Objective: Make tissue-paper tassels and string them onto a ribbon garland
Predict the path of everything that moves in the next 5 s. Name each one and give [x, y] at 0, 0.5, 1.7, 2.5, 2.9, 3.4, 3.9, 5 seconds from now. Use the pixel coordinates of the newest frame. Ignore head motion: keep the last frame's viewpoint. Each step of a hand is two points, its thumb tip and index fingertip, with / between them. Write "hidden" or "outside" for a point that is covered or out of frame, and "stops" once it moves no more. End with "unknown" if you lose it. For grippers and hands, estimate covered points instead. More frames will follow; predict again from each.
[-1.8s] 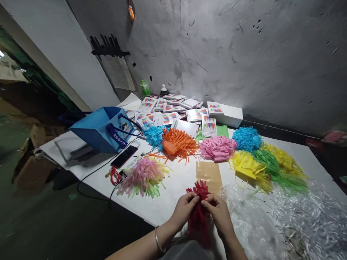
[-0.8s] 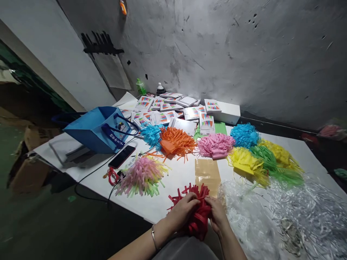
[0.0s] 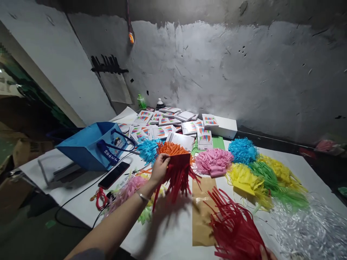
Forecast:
stack of red fringed tissue paper: [178, 172] [195, 157] stops
red tissue-paper tassel: hidden [219, 222] [218, 230] [187, 224] [187, 224] [186, 224] [187, 223] [188, 222]
left hand: [170, 157]/[169, 157] [203, 207]/[206, 187] [197, 246]/[198, 251] [179, 252]/[182, 243] [179, 244]/[181, 240] [180, 238]/[182, 241] [176, 236]/[180, 222] [181, 216]/[182, 219]

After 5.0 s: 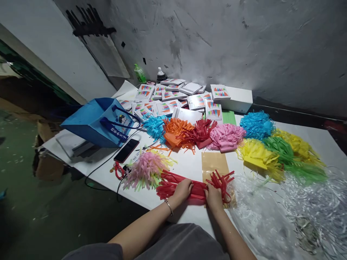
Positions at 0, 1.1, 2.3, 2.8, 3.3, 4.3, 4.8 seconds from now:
right hand: [208, 188]/[205, 188] [208, 190]/[206, 192] [206, 189]/[205, 190] [205, 188]/[202, 189] [201, 190]/[199, 188] stops

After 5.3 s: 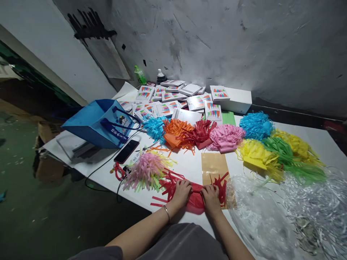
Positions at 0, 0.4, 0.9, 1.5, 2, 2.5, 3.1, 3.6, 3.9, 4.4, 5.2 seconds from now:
red tissue-paper tassel: [196, 187] [198, 188] [197, 186] [230, 179] [234, 214] [236, 228] [237, 244] outside [248, 257] [250, 257] [252, 239]
red tissue-paper tassel: [195, 203] [195, 203] [195, 203] [199, 194] stops
left hand: [191, 189]/[192, 191] [192, 186]/[193, 187] [195, 188]/[194, 189] [193, 200]/[197, 189] [248, 217]/[244, 220] [258, 223]/[248, 224] [250, 218]/[246, 220] [241, 207]/[241, 209] [240, 213]/[242, 215] [244, 213]/[245, 212] [264, 239]/[252, 229]
right hand: [203, 191]/[200, 191] [205, 189]/[203, 189] [200, 191]/[198, 191] [253, 183]/[250, 178] [250, 223]/[242, 213] [252, 225]/[248, 216] [256, 245]/[249, 253] outside outside [262, 255]/[255, 259] [262, 239]/[253, 244]

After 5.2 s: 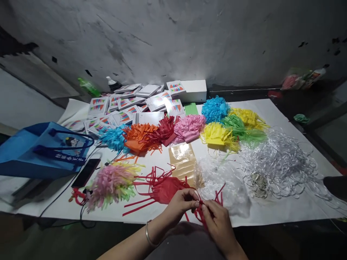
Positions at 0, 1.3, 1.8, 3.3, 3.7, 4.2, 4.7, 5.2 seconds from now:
red tissue-paper tassel: [205, 209] [164, 219] [155, 212] [122, 184] stops
left hand: [201, 205]/[198, 201] [159, 207]/[161, 211] [138, 192]/[141, 196] [165, 199]/[168, 198] [162, 188]/[163, 192] [161, 182]/[161, 183] [165, 192]/[164, 193] [163, 184]/[162, 187]
right hand: [204, 206]/[200, 213] [160, 213]/[159, 214] [161, 205]/[160, 203] [174, 200]/[166, 196] [176, 185]/[177, 189] [172, 190]/[170, 189] [173, 190]/[171, 190] [174, 186]/[172, 184]

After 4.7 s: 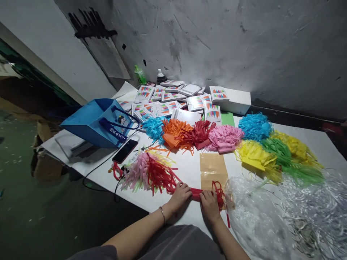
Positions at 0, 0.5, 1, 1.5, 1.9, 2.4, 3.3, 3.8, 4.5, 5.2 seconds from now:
red tissue-paper tassel: [196, 194] [196, 192] [194, 193] [195, 194] [196, 195] [196, 199] [196, 200] [214, 224] [229, 235] [242, 246]
left hand: [192, 196]/[191, 197] [192, 187]/[190, 190] [193, 194]/[193, 195] [189, 191]/[188, 193] [193, 196]/[192, 195] [193, 198]/[192, 198] [196, 199]/[196, 202] [224, 211]/[217, 212] [245, 219]/[237, 222] [245, 212]/[244, 215]
right hand: [202, 197]/[199, 197] [203, 194]/[202, 191] [197, 196]/[195, 195] [206, 195]/[205, 195] [200, 198]/[199, 199] [203, 199]/[201, 200] [199, 199]/[197, 201] [222, 212]/[217, 208] [241, 225]/[234, 224] [260, 246]/[253, 252]

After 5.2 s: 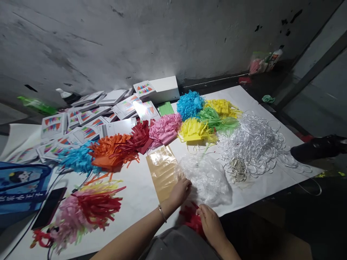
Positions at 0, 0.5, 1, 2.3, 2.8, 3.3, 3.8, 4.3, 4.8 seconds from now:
red tissue-paper tassel: [191, 217] [180, 216] [165, 222] [85, 223] stops
orange fringed tissue sheet: hidden hidden hidden [97, 164] [104, 162] [69, 172] [125, 203] [142, 197] [143, 195]
left hand: [191, 187]/[191, 189] [173, 202]/[174, 207] [154, 218]/[158, 219] [87, 173]/[82, 167] [96, 167]/[95, 161] [49, 182]/[65, 167] [114, 198]/[120, 190] [130, 198]/[139, 186] [135, 198]/[142, 188]
right hand: [200, 207]/[198, 216] [178, 206]/[176, 214] [160, 220]/[158, 224] unknown

